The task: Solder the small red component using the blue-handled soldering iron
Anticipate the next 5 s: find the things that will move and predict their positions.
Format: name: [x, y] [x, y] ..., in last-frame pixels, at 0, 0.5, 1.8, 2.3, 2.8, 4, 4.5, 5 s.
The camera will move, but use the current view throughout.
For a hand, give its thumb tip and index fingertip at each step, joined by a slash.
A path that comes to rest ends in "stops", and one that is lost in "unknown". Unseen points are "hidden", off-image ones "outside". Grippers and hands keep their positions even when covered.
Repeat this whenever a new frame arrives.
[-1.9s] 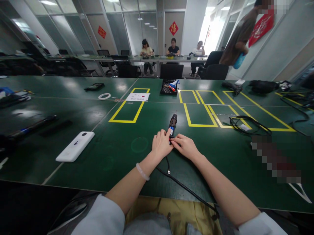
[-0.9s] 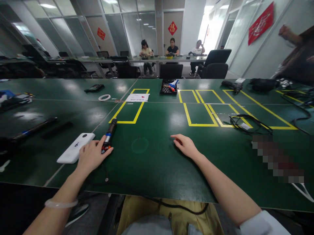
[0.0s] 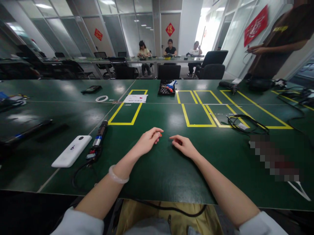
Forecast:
black and blue corded soldering tool: [98, 140] [98, 140] [98, 140] [98, 140] [98, 140] [168, 130] stops
small red component: [158, 140] [169, 140] [170, 141] [170, 141] [170, 142] [173, 139] stops
left hand: [159, 134]/[162, 134] [169, 136]/[171, 137] [171, 143]/[169, 141] [155, 142]/[155, 134] [99, 158]/[95, 146] [171, 147]/[168, 135] [172, 147]/[169, 133] [174, 139]/[169, 128]

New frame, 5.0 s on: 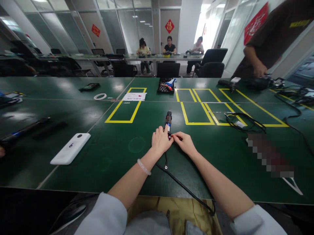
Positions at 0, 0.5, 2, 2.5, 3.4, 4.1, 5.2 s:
black and blue corded soldering tool: [168, 126] [162, 127] [99, 135] stops
small red component: [171, 136] [160, 139] [163, 138] [174, 135] [175, 136] stops
left hand: [173, 137]/[168, 125] [164, 139]/[160, 127] [164, 134]/[167, 130] [173, 134]/[174, 134] [178, 137]/[175, 136] [178, 139]/[179, 135] [177, 138]/[177, 135]
right hand: [174, 136]/[171, 137] [177, 134]/[175, 133] [176, 135]/[173, 134] [175, 138]/[175, 134] [176, 139]/[176, 134] [181, 137]/[180, 136] [251, 143]/[257, 138]

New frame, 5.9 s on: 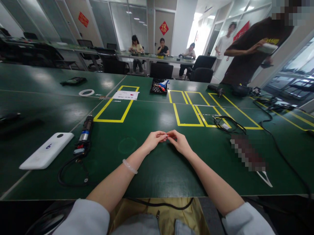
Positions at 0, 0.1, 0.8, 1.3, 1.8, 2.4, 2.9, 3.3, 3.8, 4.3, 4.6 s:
black and blue corded soldering tool: [85, 134] [85, 134] [85, 133] [107, 131] [159, 128] [161, 129] [162, 128] [161, 128] [138, 129] [100, 132] [91, 133]
small red component: [167, 135] [165, 135] [162, 138] [163, 139] [164, 140] [164, 139] [164, 138] [162, 138] [133, 142] [94, 147] [85, 147]
left hand: [167, 136]/[167, 135] [166, 135]/[166, 135] [93, 147]/[82, 135] [115, 145]/[108, 134] [163, 144]/[160, 129] [166, 144]/[163, 130] [166, 142]/[163, 129] [165, 139]/[160, 127] [137, 143]/[133, 130] [101, 146]/[94, 133] [95, 145]/[86, 133]
right hand: [168, 139]/[166, 135] [167, 138]/[166, 135] [165, 140]/[164, 137] [164, 137]/[163, 139] [166, 136]/[166, 139] [167, 136]/[167, 138] [166, 136]/[164, 133] [165, 136]/[163, 132] [166, 137]/[163, 136] [165, 138]/[162, 140] [165, 139]/[162, 140]

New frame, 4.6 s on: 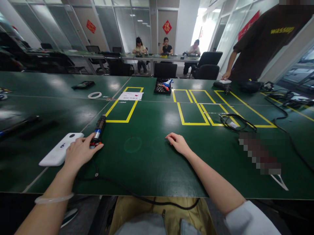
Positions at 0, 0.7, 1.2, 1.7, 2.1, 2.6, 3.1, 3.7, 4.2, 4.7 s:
small red component: [94, 146] [100, 136] [162, 139] stops
left hand: [102, 144]/[94, 133] [108, 135]/[107, 133] [165, 134]/[167, 129] [165, 135]/[164, 138] [166, 139]/[164, 137] [165, 139]/[164, 137] [165, 139]/[164, 137] [163, 136]/[164, 135] [111, 141]/[104, 131] [101, 147]/[96, 140]

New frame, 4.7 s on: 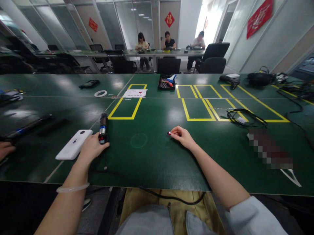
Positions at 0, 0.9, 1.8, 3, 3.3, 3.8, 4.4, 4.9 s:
black and blue corded soldering tool: [103, 129] [168, 124] [168, 124] [104, 130] [99, 130] stops
small red component: [170, 133] [173, 134] [169, 135] [103, 143] [98, 143] [141, 131] [169, 132] [172, 133]
left hand: [110, 142]/[104, 136] [171, 142]/[167, 128] [172, 140]/[168, 125] [107, 142]/[100, 132] [103, 143]/[96, 137] [142, 126]/[143, 126] [170, 129]/[172, 130] [172, 135]/[171, 134]

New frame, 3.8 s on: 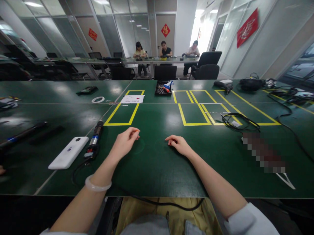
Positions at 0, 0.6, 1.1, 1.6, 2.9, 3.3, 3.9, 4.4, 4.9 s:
black and blue corded soldering tool: [94, 140] [94, 140] [94, 140] [94, 140] [94, 140] [97, 137] [139, 129] [168, 128] [165, 129]
small red component: [137, 137] [166, 138] [169, 139] [167, 140] [168, 140] [167, 140] [168, 140] [172, 139] [170, 141]
left hand: [138, 133]/[140, 132] [166, 135]/[169, 136] [169, 141]/[168, 139] [167, 142]/[166, 139] [152, 140]/[153, 133] [102, 150]/[96, 141] [144, 143]/[141, 132] [171, 143]/[169, 130] [171, 145]/[169, 130]
right hand: [172, 143]/[166, 141] [168, 142]/[168, 138] [169, 140]/[170, 140] [169, 142]/[169, 140] [169, 143]/[169, 140] [169, 143]/[169, 140] [169, 142]/[170, 140] [173, 142]/[174, 139] [172, 145]/[172, 141]

